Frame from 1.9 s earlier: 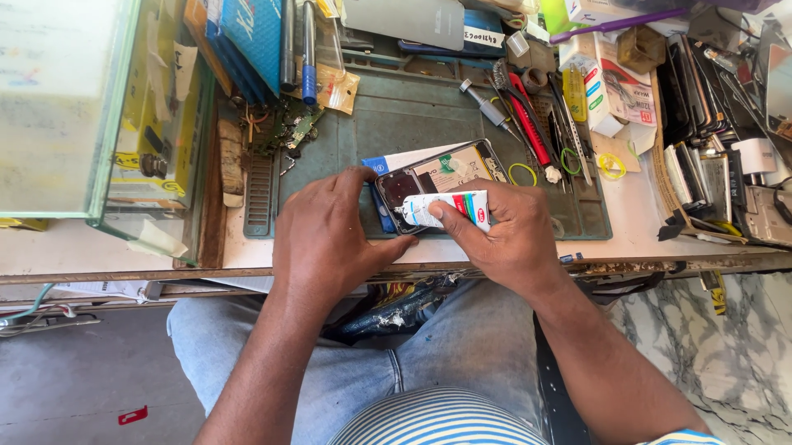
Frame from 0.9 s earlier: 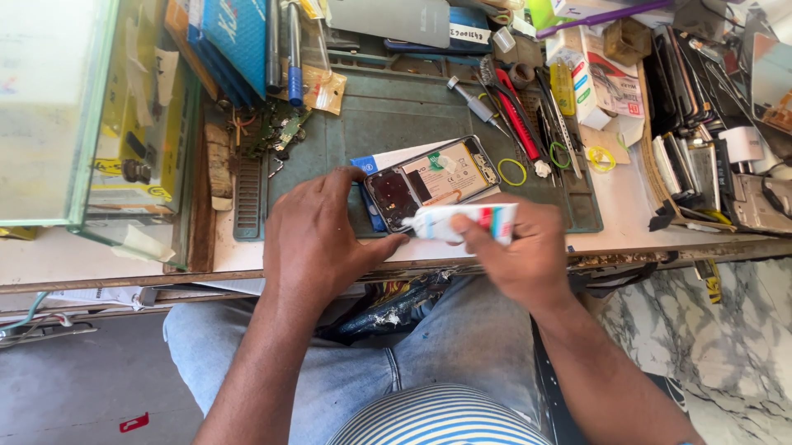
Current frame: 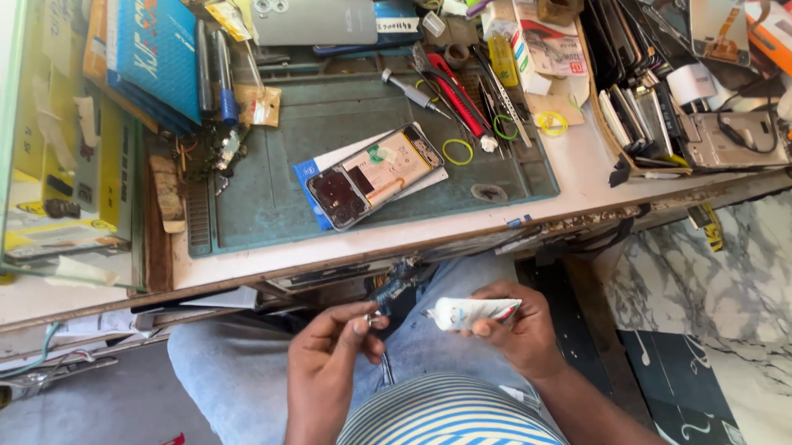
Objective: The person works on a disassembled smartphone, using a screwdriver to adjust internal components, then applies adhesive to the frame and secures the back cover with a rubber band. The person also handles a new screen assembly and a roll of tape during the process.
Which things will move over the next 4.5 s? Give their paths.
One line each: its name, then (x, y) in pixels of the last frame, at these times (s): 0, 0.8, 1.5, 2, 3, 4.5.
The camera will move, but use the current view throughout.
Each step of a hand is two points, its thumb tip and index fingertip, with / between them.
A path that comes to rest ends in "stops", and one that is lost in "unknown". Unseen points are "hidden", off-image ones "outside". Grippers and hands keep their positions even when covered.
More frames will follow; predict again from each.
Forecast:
white and red T-7000 glue tube: (476, 313) (482, 327) (480, 325) (477, 333) (476, 324) (519, 78)
small glue tube cap: (371, 318) (425, 325) (424, 326) (422, 329) (426, 322) hidden
left hand: (360, 317)/(370, 302) (405, 318)/(420, 311) (407, 323)/(417, 317) (402, 320)/(415, 318) (426, 326)/(431, 293) (310, 192)/(306, 185)
right hand: (479, 327)/(472, 307) (481, 338)/(475, 317) (476, 337)/(473, 315) (469, 347)/(470, 316) (468, 339)/(456, 324) (534, 102)/(514, 50)

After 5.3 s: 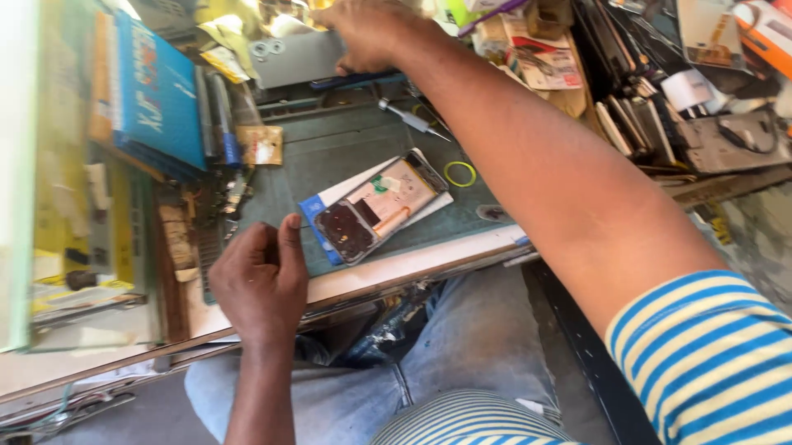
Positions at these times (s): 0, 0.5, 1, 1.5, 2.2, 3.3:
light blue phone back cover: (303, 58) (369, 169) (443, 292) (386, 185) (367, 214) (369, 216)
left hand: (292, 215)/(272, 260) (288, 221)/(296, 216) (415, 319)/(420, 336) (302, 233)/(298, 218) (317, 233)/(309, 213) (349, 246)/(313, 216)
right hand: (325, 77)/(291, 8) (383, 82)/(390, 64) (469, 324)/(457, 285) (428, 208)/(378, 180) (414, 233)/(364, 213) (417, 235)/(366, 216)

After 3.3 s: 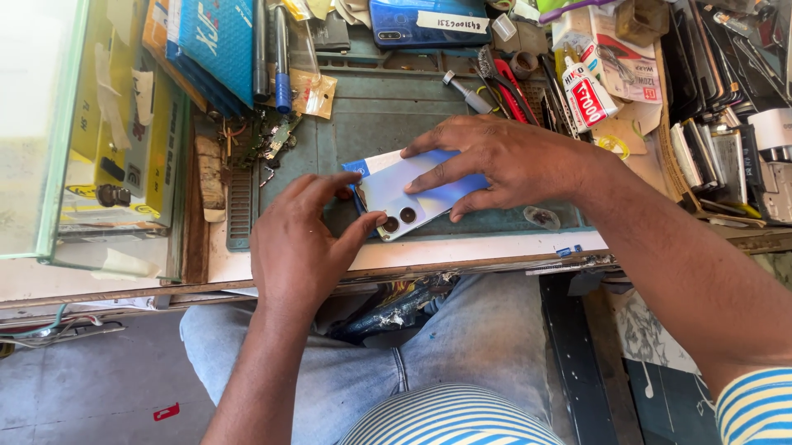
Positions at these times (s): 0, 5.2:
light blue phone back cover: (423, 192) (420, 169)
left hand: (384, 220)/(352, 181) (390, 183)/(387, 174)

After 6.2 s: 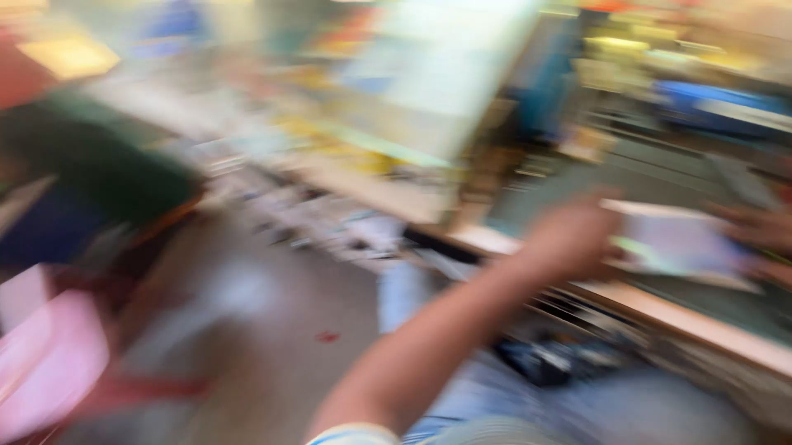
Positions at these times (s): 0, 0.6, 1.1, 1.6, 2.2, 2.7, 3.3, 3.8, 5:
smartphone body with black screen: (674, 246) (670, 250) (679, 246) (678, 242) (669, 238) (706, 230) (682, 285) (657, 289) (582, 420)
light blue phone back cover: (674, 242) (673, 245) (680, 241) (675, 238) (657, 232) hidden hidden hidden hidden
printed clear screen film: hidden hidden hidden hidden hidden (711, 230) (689, 286) (664, 290) (591, 421)
left hand: (628, 266)/(618, 235) (619, 274)/(620, 222) (596, 249)/(634, 219) (599, 250)/(632, 220) (604, 246)/(638, 215) (673, 212)/(674, 223) (707, 240)/(721, 207) (671, 230)/(690, 185) (589, 375)/(621, 413)
right hand: (726, 275)/(707, 231) (737, 295)/(726, 234) (755, 264)/(735, 228) (707, 267)/(701, 234) (681, 240)/(668, 224) (730, 242)/(709, 232) (714, 284)/(681, 268) (687, 298)/(652, 291) (628, 371)/(637, 359)

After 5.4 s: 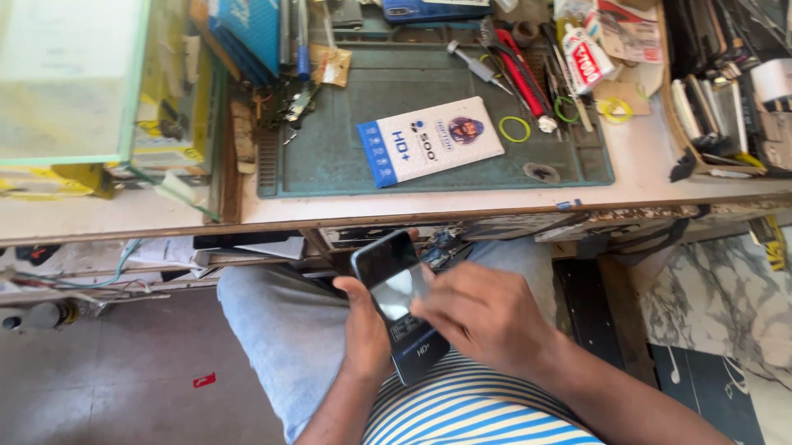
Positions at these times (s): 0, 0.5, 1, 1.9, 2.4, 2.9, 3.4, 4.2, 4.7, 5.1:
smartphone body with black screen: (400, 307) (324, 281) (375, 308) (426, 315) (436, 271) (416, 295) (450, 316) (436, 320) (458, 321) (431, 292)
printed clear screen film: (410, 324) (541, 397) (412, 146) stops
yellow-green rubber band: (515, 129) (515, 129) (515, 129) (460, 242) (427, 278) (497, 252) (491, 270) (474, 294) (493, 281) (440, 292)
left hand: (340, 279)/(408, 251) (230, 270)/(319, 205) (361, 276)/(384, 232) (448, 344)/(462, 283) (463, 308)/(442, 242) (460, 327)/(449, 277) (453, 339)/(459, 275) (478, 362)/(476, 295) (451, 346)/(467, 284) (440, 319)/(441, 267)
right hand: (422, 317)/(423, 305) (665, 354)/(639, 357) (509, 66)/(513, 57) (467, 237)/(464, 246) (450, 333)/(420, 288) (658, 213)/(600, 237) (525, 328)/(451, 212) (571, 248)/(573, 277) (520, 316)/(464, 237) (445, 333)/(452, 317)

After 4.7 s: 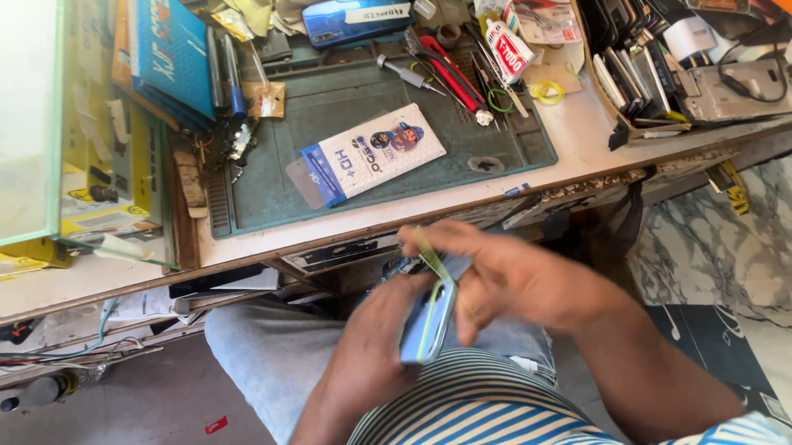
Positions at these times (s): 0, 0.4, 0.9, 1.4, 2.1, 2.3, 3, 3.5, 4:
smartphone body with black screen: (427, 323) (399, 299) (389, 331) (377, 332) (436, 335) (388, 323) (386, 337) (403, 341) (412, 344)
light blue phone back cover: (424, 324) hidden hidden hidden (428, 339) hidden hidden hidden hidden
yellow-green rubber band: (434, 281) (398, 299) (379, 294) (359, 302) (439, 337) (386, 317) (364, 307) (393, 297) (405, 300)
left hand: (427, 348)/(429, 285) (414, 323)/(404, 273) (423, 348)/(422, 286) (414, 347)/(405, 280) (450, 363)/(435, 289) (438, 350)/(416, 281) (410, 345)/(394, 269) (418, 344)/(435, 287) (430, 348)/(448, 306)
right hand: (462, 310)/(407, 243) (411, 337)/(415, 320) (439, 286)/(427, 257) (438, 299)/(427, 279) (448, 300)/(433, 283) (442, 304)/(431, 287) (441, 336)/(428, 315) (457, 286)/(443, 255) (451, 291)/(429, 264)

